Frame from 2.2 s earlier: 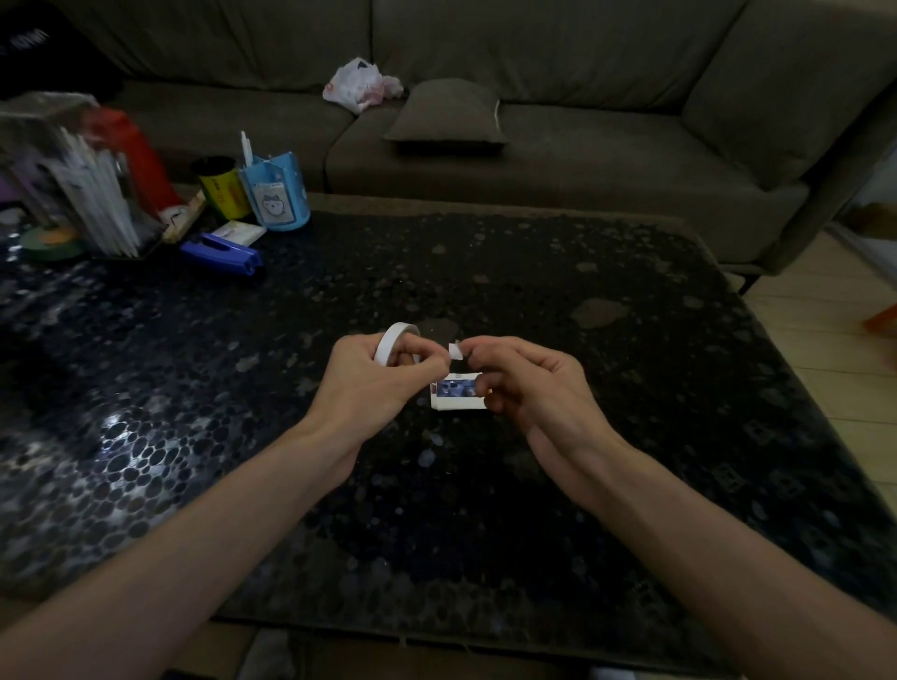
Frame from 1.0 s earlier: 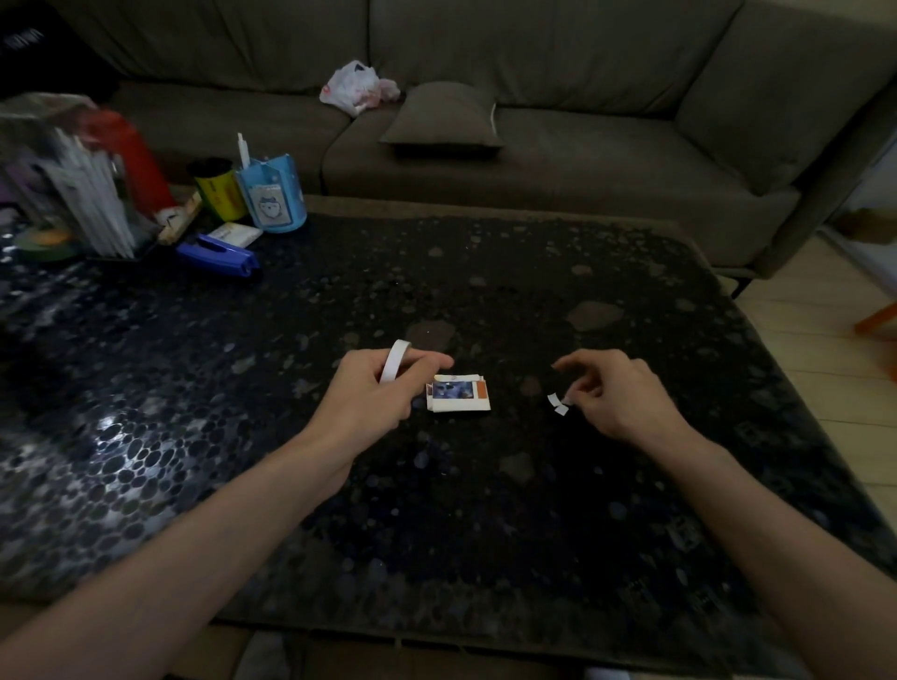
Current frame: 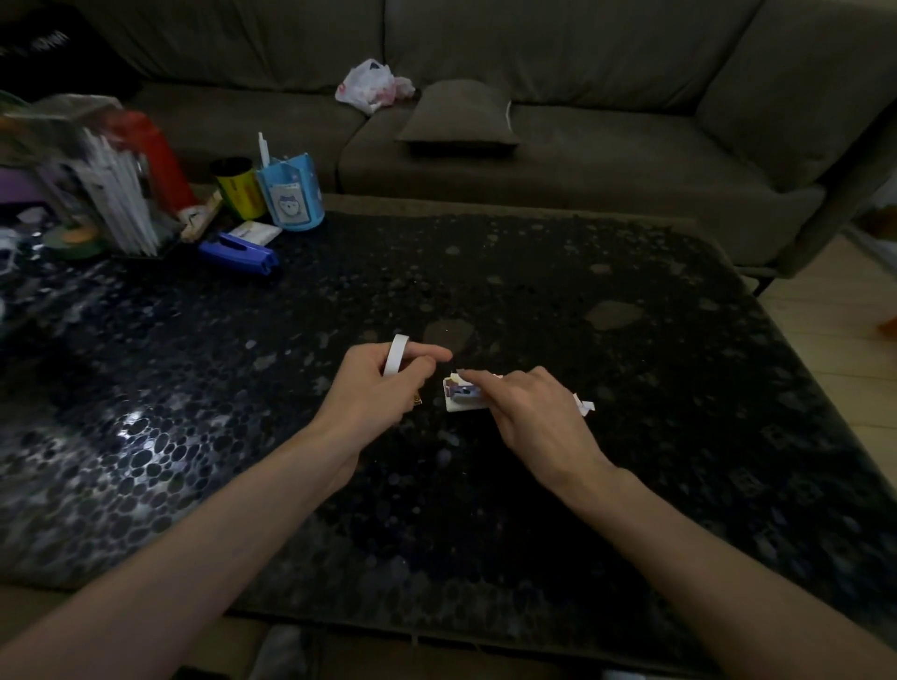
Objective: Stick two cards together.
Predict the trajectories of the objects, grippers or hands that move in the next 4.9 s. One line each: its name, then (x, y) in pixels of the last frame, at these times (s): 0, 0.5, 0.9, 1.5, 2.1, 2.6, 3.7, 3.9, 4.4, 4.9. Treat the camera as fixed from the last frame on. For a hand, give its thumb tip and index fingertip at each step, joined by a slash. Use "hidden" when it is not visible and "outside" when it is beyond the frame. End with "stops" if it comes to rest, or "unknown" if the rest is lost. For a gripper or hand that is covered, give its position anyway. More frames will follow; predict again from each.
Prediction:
white tape roll: (397, 356) (389, 355) (390, 356) (389, 368) (393, 373) (416, 386) (412, 382) stops
card with blue and orange picture: (469, 393) (470, 391) (470, 388) (482, 447) (480, 457) (486, 465) stops
left hand: (427, 355)/(453, 353) (422, 355)/(447, 356) (422, 356)/(447, 355) (420, 369)/(447, 370) (425, 374)/(447, 373) (457, 412)/(473, 391) (464, 392)/(466, 397) (464, 393)/(466, 398) (461, 406)/(462, 403) (457, 391)/(459, 398)
right hand: (477, 401)/(460, 359) (477, 405)/(467, 358) (479, 394)/(470, 346) (492, 462)/(477, 408) (474, 472)/(470, 405) (482, 422)/(470, 403) (477, 417)/(464, 397) (478, 414)/(462, 395) stops

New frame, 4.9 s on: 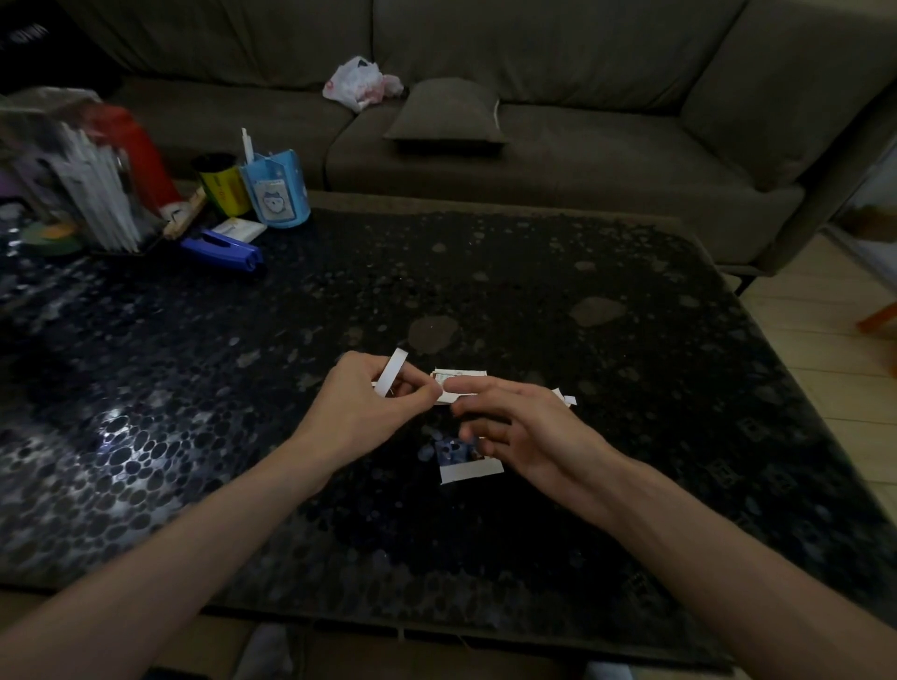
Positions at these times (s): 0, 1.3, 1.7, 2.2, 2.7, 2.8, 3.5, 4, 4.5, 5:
white tape roll: (390, 373) (400, 377) (401, 380) (382, 386) (383, 436) (385, 442) (390, 451) (397, 456) (403, 456) (404, 455)
left hand: (438, 386)/(440, 392) (447, 384)/(449, 393) (442, 390)/(448, 398) (419, 402)/(425, 394) (421, 488)/(448, 457) (419, 494)/(430, 474) (426, 493)/(430, 474) (434, 493)/(452, 455) (441, 488)/(429, 475) (440, 485)/(431, 472)
right hand: (455, 403)/(440, 388) (459, 384)/(448, 385) (456, 390)/(448, 388) (477, 389)/(466, 390) (478, 431)/(465, 454) (478, 432)/(466, 456) (474, 442)/(465, 460) (482, 443)/(470, 459) (484, 441)/(470, 458) (483, 436)/(484, 440)

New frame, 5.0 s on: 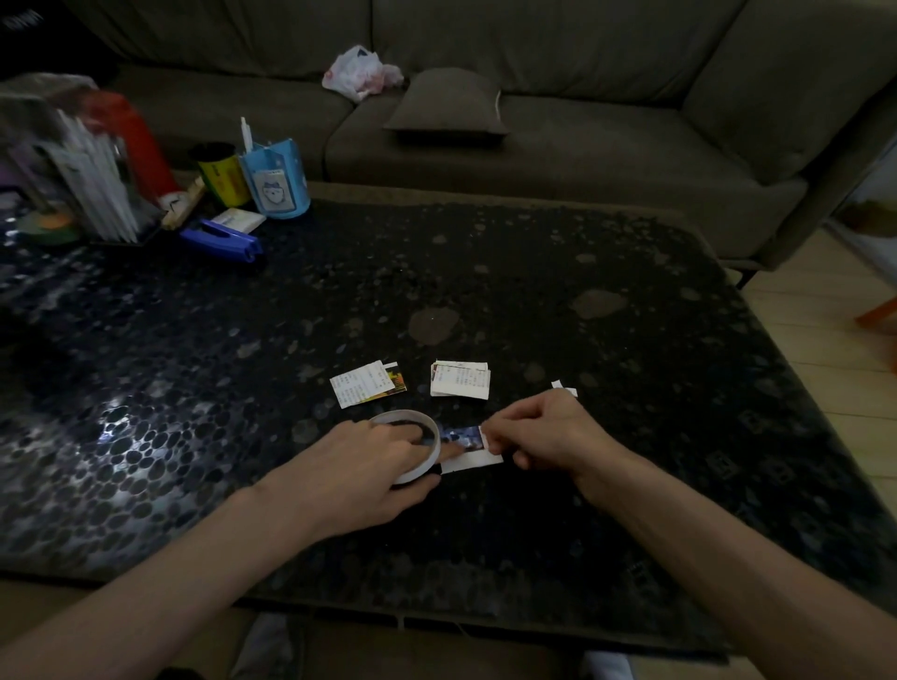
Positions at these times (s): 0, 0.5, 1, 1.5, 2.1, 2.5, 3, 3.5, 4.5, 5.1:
white tape roll: (405, 446) (405, 445) (404, 445) (400, 445) (392, 433) (393, 423) (374, 391) (387, 379) (376, 436) (378, 440)
white card with printed text: (460, 380) (460, 380) (460, 380) (460, 380) (456, 373) (459, 371) (446, 385) (461, 399) (461, 435) (459, 438)
left hand: (441, 475)/(432, 462) (450, 487)/(439, 459) (447, 485)/(429, 465) (434, 471)/(422, 463) (426, 453)/(432, 440) (428, 429)/(440, 424) (420, 381)/(418, 383) (424, 380)/(429, 389) (406, 474)/(390, 466) (402, 474)/(398, 463)
right hand: (484, 427)/(485, 432) (462, 437)/(476, 430) (467, 434)/(481, 424) (484, 398)/(490, 385) (466, 390)/(465, 380) (466, 378)/(465, 371) (474, 400)/(461, 366) (476, 391)/(478, 393) (470, 419)/(481, 399) (471, 425)/(477, 400)

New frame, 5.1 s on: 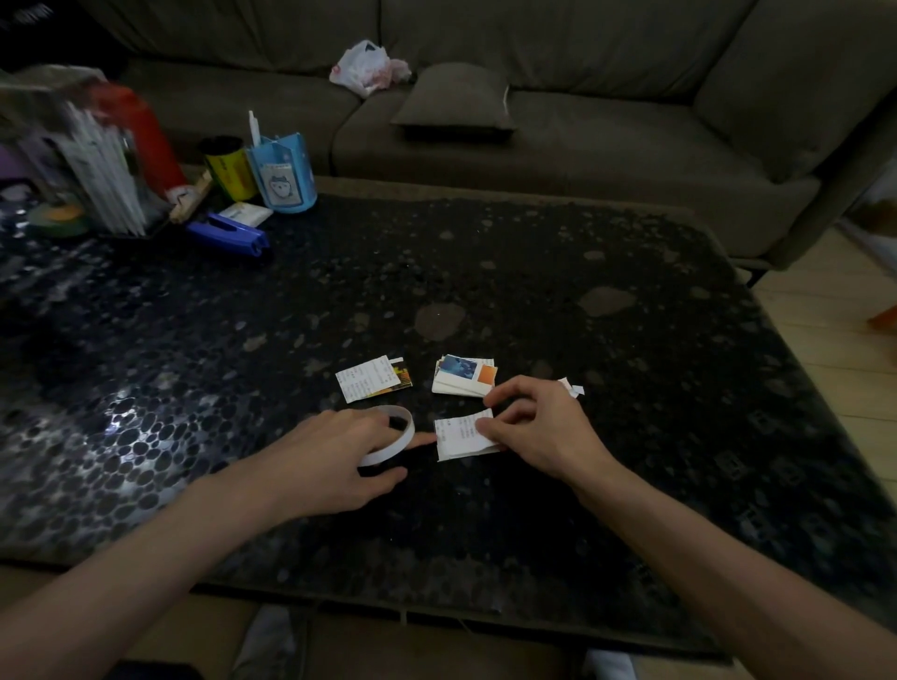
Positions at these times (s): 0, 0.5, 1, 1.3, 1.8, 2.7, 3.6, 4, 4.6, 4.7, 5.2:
white tape roll: (384, 435) (385, 436) (388, 436) (386, 433) (386, 432) (413, 389) (400, 361) (403, 360) stops
white card with printed text: (465, 435) (465, 435) (464, 436) (465, 436) (468, 438) (470, 408) (455, 372) (454, 373) (460, 372) stops
left hand: (407, 469)/(403, 459) (408, 469)/(404, 462) (411, 466)/(399, 463) (405, 458)/(391, 462) (407, 453)/(396, 459) (457, 400)/(459, 407) (446, 365)/(448, 373) (450, 363)/(449, 381) (451, 357)/(453, 377) stops
right hand: (477, 421)/(484, 396) (475, 425)/(481, 398) (455, 427)/(483, 398) (462, 425)/(487, 391) (475, 445)/(481, 412) (462, 408)/(461, 396) (468, 369)/(462, 367) (465, 366)/(460, 364) (466, 364)/(459, 357) stops

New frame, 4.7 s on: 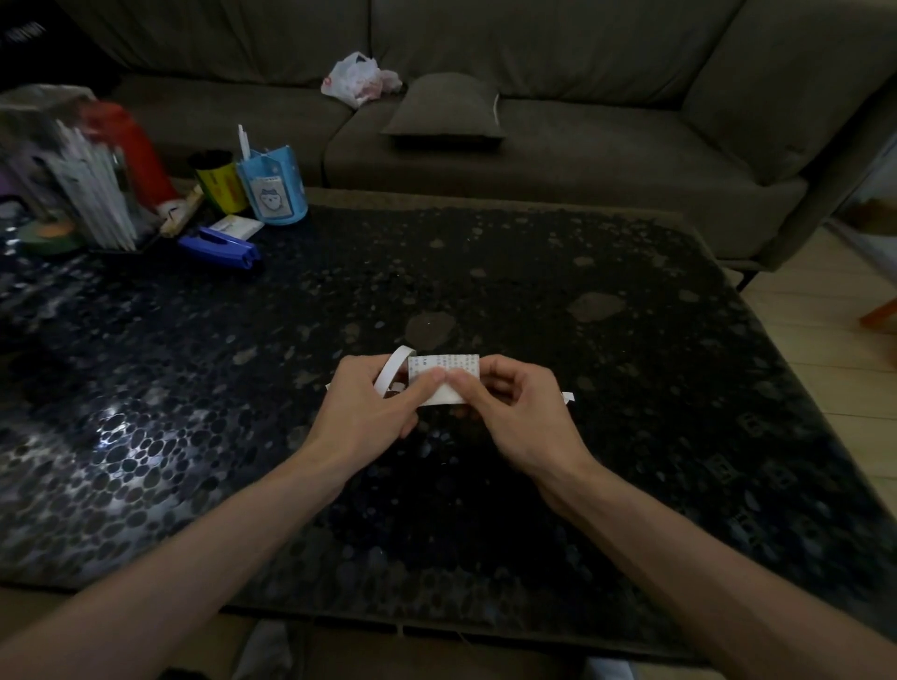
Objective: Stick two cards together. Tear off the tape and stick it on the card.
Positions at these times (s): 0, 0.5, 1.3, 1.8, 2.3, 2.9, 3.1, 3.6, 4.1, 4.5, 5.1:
white tape roll: (394, 370) (395, 372) (389, 365) (387, 364) (278, 323) (309, 356) (361, 365) (447, 343) (462, 350) (443, 348) (438, 349)
white card with printed text: (444, 379) (449, 381) (438, 370) (438, 369) (408, 354) (355, 386) hidden hidden hidden hidden hidden
left hand: (436, 367)/(440, 382) (439, 365)/(441, 387) (434, 363)/(440, 373) (433, 362)/(437, 367) (316, 331)/(338, 314) (325, 360)/(353, 377) (371, 371)/(397, 393) (453, 382)/(483, 364) (469, 364)/(465, 400) (453, 365)/(448, 402) (447, 354)/(451, 383)
right hand: (455, 371)/(446, 366) (457, 369)/(450, 367) (455, 374)/(452, 366) (454, 373)/(456, 364) (431, 352)/(436, 343) (391, 360)/(386, 343) (384, 357)/(384, 323) (467, 339)/(469, 316) (471, 355)/(486, 332) (465, 361)/(463, 341) (457, 365)/(463, 322)

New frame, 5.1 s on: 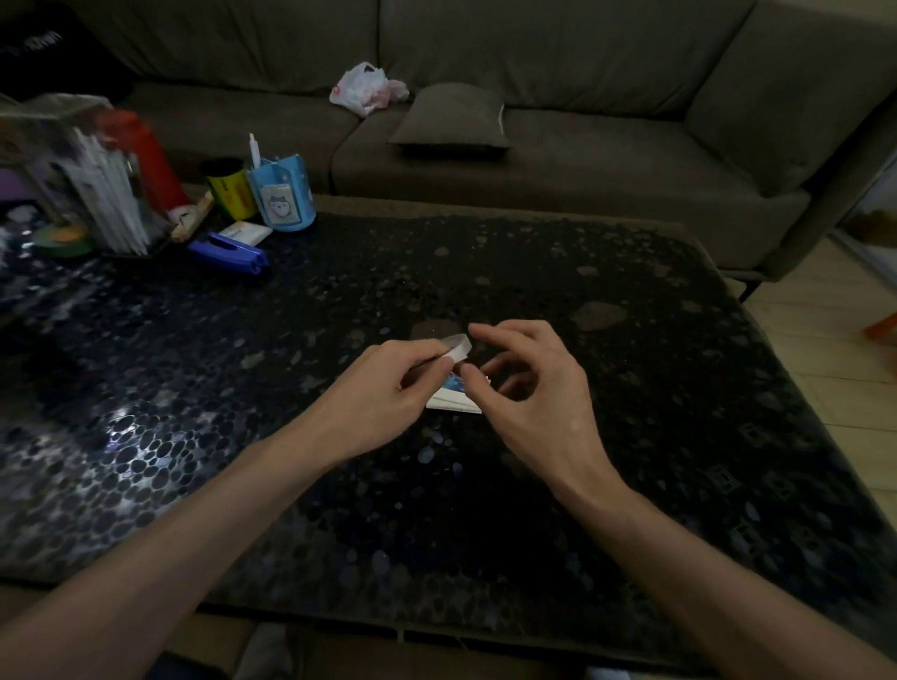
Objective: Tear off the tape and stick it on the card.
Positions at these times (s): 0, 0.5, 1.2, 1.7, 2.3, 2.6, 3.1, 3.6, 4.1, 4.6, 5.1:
white tape roll: (443, 356) (451, 368) (461, 388) (459, 392) (386, 339) (385, 339) (358, 329) (391, 345) (410, 355) (406, 353) (421, 345)
small piece of white tape: hidden hidden (459, 342) (472, 316) (471, 337) (464, 340) (434, 331) (454, 338) (473, 349) (470, 355) (490, 327)
left hand: (452, 361)/(456, 390) (455, 369)/(463, 403) (450, 347)/(459, 380) (462, 354)/(492, 381) (453, 345)/(459, 331) (454, 346)/(461, 335) (428, 330)/(429, 326) (433, 342)/(448, 335) (447, 369)/(473, 346) (459, 357)/(476, 351) (473, 354)/(491, 331)
right hand: (462, 372)/(468, 330) (463, 367)/(463, 367) (473, 344)/(460, 337) (472, 352)/(470, 313) (481, 351)/(463, 337) (471, 357)/(455, 342) (447, 370)/(436, 322) (488, 340)/(483, 329) (481, 361)/(477, 346) (480, 358)/(481, 352) (498, 338)/(488, 329)

